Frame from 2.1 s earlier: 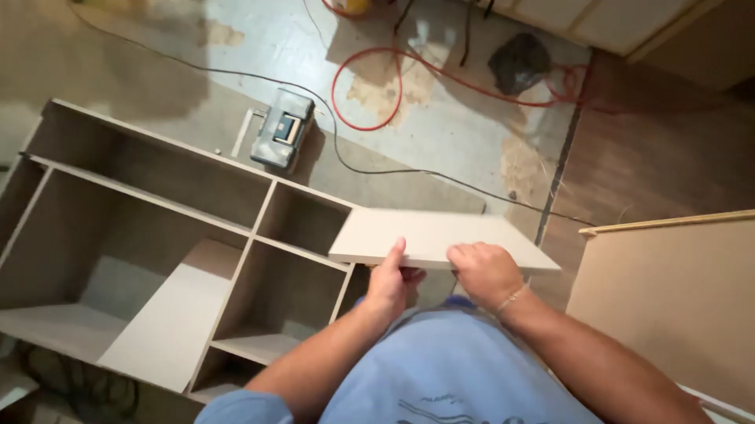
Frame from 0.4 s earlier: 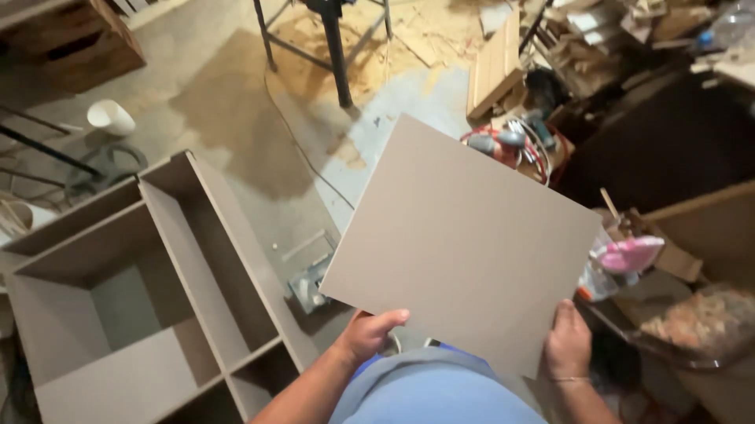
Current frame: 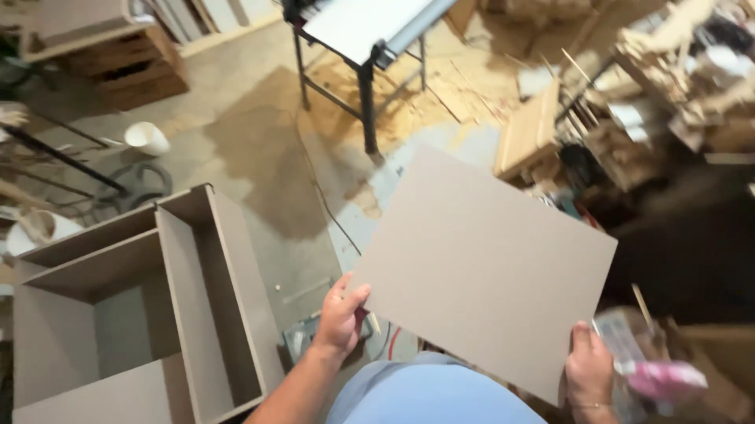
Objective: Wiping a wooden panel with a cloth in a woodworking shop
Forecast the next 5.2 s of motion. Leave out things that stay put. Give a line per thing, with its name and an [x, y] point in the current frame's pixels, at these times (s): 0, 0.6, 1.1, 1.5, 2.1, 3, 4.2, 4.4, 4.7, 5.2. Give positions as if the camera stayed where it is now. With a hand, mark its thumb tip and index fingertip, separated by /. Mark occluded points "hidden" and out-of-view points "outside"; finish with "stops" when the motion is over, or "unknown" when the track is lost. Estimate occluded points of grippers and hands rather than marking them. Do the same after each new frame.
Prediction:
beige wooden panel: [486, 269] [434, 144] [364, 42] outside outside outside outside outside outside outside
left hand: [368, 288]/[367, 274] [337, 118]/[322, 139] [284, 22]/[287, 19] outside outside outside outside outside outside outside
right hand: [583, 323]/[568, 336] [522, 156]/[525, 174] [444, 55]/[447, 72] outside outside outside outside outside outside outside

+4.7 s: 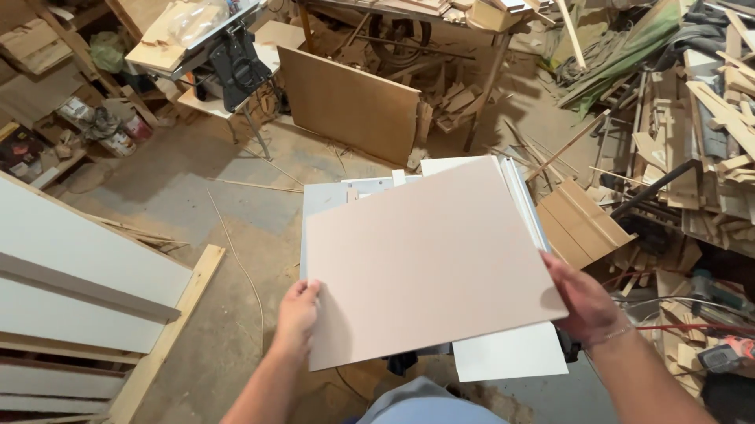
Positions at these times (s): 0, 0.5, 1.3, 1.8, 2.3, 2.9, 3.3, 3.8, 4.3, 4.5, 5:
beige wooden panel: [427, 265] [410, 304] [417, 307] [425, 316] [440, 328] [444, 326] [445, 325] [444, 325] [444, 323] [445, 320] [460, 283]
left hand: [315, 282]/[324, 285] [316, 299]/[321, 297] [323, 303]/[328, 303] [335, 316]/[345, 313] [356, 325]/[362, 320] [360, 324]/[362, 319] [360, 318]/[375, 316] [361, 312]/[375, 311] [354, 311]/[371, 309] [359, 312]/[372, 306] [340, 301]/[404, 308]
right hand: [549, 262]/[515, 256] [504, 311]/[517, 331] [507, 316]/[508, 334] [514, 320]/[513, 339] [529, 338]/[536, 359] [534, 335]/[542, 358] [535, 338]/[535, 357] [533, 341]/[528, 355] [534, 343]/[530, 362] [532, 351]/[524, 363] [536, 348]/[517, 349]

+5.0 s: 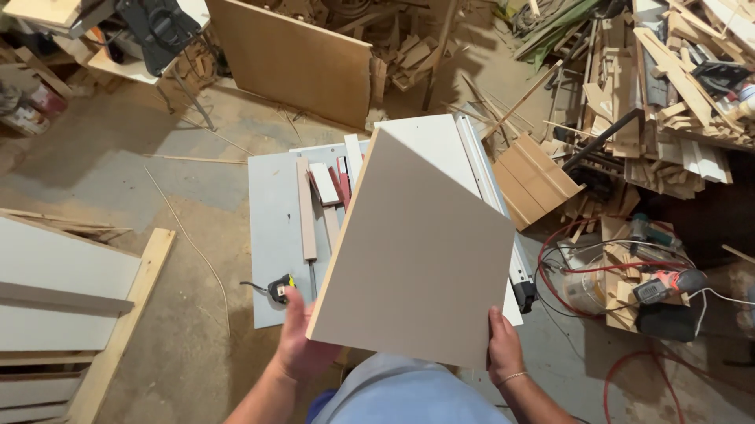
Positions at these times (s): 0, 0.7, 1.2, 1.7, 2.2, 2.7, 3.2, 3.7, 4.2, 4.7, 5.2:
beige wooden panel: [419, 253] [403, 244] [392, 245] [403, 243] [387, 249] [369, 246] [414, 204] [504, 216] [471, 245] [465, 248] [472, 209]
left hand: [288, 289]/[360, 289] [375, 354]/[371, 317] [355, 307]/[367, 316] [356, 310]/[359, 298] [359, 319]/[372, 318] [349, 321]/[359, 321] [461, 358]/[424, 319] [372, 263]/[368, 282] [367, 264]/[367, 275] [363, 271]/[364, 283] [324, 252]/[339, 254]
right hand: [496, 308]/[478, 309] [488, 305]/[473, 309] [480, 302]/[475, 322] [489, 296]/[481, 303] [479, 262]/[500, 284] [466, 263]/[478, 287] [415, 296]/[422, 306] [399, 290]/[390, 301] [380, 301]/[368, 309] [371, 310]/[361, 314] [432, 256]/[394, 263]

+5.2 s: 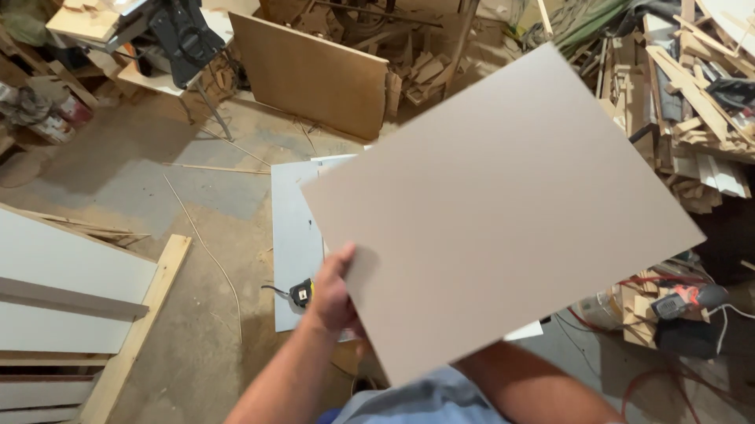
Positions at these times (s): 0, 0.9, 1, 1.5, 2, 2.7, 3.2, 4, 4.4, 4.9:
beige wooden panel: [495, 218] [456, 307] [465, 302] [570, 287] [570, 270] [520, 304] [489, 328] [441, 311] [429, 311] [431, 305]
black cloth with white print: [366, 283] [366, 283] [366, 283] [387, 280] [388, 263] [298, 225] stops
coiled cream edge banding strip: [407, 188] [407, 188] [407, 188] [407, 188] [407, 188] [407, 188] [409, 185] [400, 176] [385, 228] [410, 263]
left hand: [353, 257]/[366, 259] [370, 305]/[379, 307] [379, 302]/[387, 303] [417, 290]/[390, 254] [369, 249]/[362, 223] [345, 205]/[337, 193] [407, 200]/[399, 213] [376, 185]/[378, 185] [363, 222]/[368, 217] [398, 242]/[403, 238]
right hand: [454, 264]/[417, 270] [560, 347]/[532, 335] [552, 343]/[528, 333] [611, 325]/[590, 317] [620, 298]/[602, 299] [551, 343]/[552, 335] [524, 371]/[526, 360] [478, 346]/[474, 339] [471, 349]/[461, 345] [453, 350]/[444, 360]

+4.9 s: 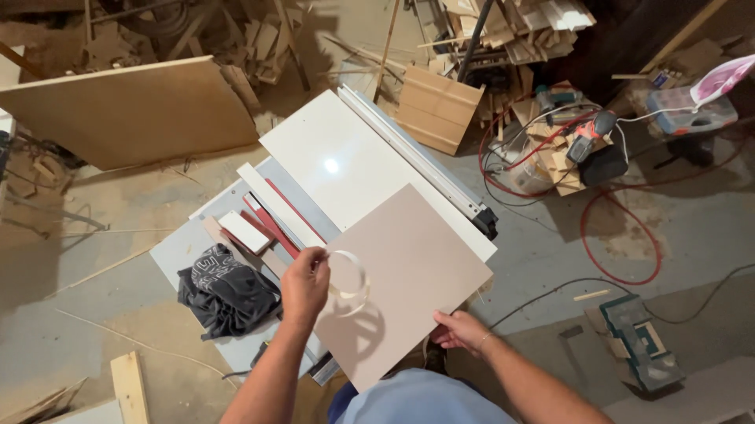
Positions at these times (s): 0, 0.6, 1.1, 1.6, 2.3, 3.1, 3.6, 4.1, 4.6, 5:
beige wooden panel: [395, 280] [389, 284] [389, 284] [389, 284] [388, 286] [395, 270] [401, 268] [417, 265] stops
coiled cream edge banding strip: [344, 283] [392, 275] [467, 234] [448, 214] [451, 214] [461, 206] [459, 198] stops
left hand: [323, 263]/[325, 255] [397, 250]/[396, 243] [400, 189]/[402, 184] [385, 180]/[387, 181] [335, 344]/[334, 354] [355, 324]/[357, 334] [357, 328]/[359, 333] [360, 326]/[359, 335] [333, 305]/[323, 284] [314, 319]/[301, 287]
right hand: [434, 314]/[432, 326] [434, 283]/[444, 256] [504, 263]/[502, 250] [491, 276]/[495, 278] [493, 276]/[496, 276] [505, 255]/[508, 254] [509, 256]/[515, 266] [448, 300]/[441, 320] stops

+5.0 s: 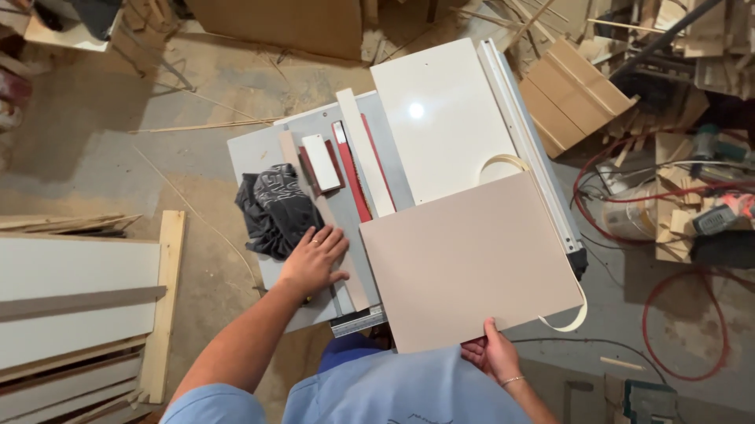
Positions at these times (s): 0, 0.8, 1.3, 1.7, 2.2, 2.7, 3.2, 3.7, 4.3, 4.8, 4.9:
beige wooden panel: [470, 261] [461, 263] [466, 262] [471, 260] [468, 261] [469, 263] [459, 261] [447, 255] [447, 267] [443, 273] [444, 275]
left hand: [349, 276]/[349, 239] [404, 241]/[401, 205] [402, 242]/[394, 209] [411, 220]/[389, 210] [410, 213]/[388, 216] [416, 216]/[388, 213] [415, 223]/[398, 205] [408, 293]/[400, 260] [405, 107]/[386, 83] [411, 98]/[388, 64] [413, 100]/[388, 64]
right hand: [488, 317]/[469, 327] [492, 316]/[468, 331] [491, 315]/[466, 331] [496, 314]/[467, 336] [496, 316]/[472, 334] [493, 319]/[466, 338] [488, 314]/[470, 326] [515, 301]/[501, 296] [493, 311]/[483, 319] [500, 310]/[491, 316] [502, 311]/[490, 320]

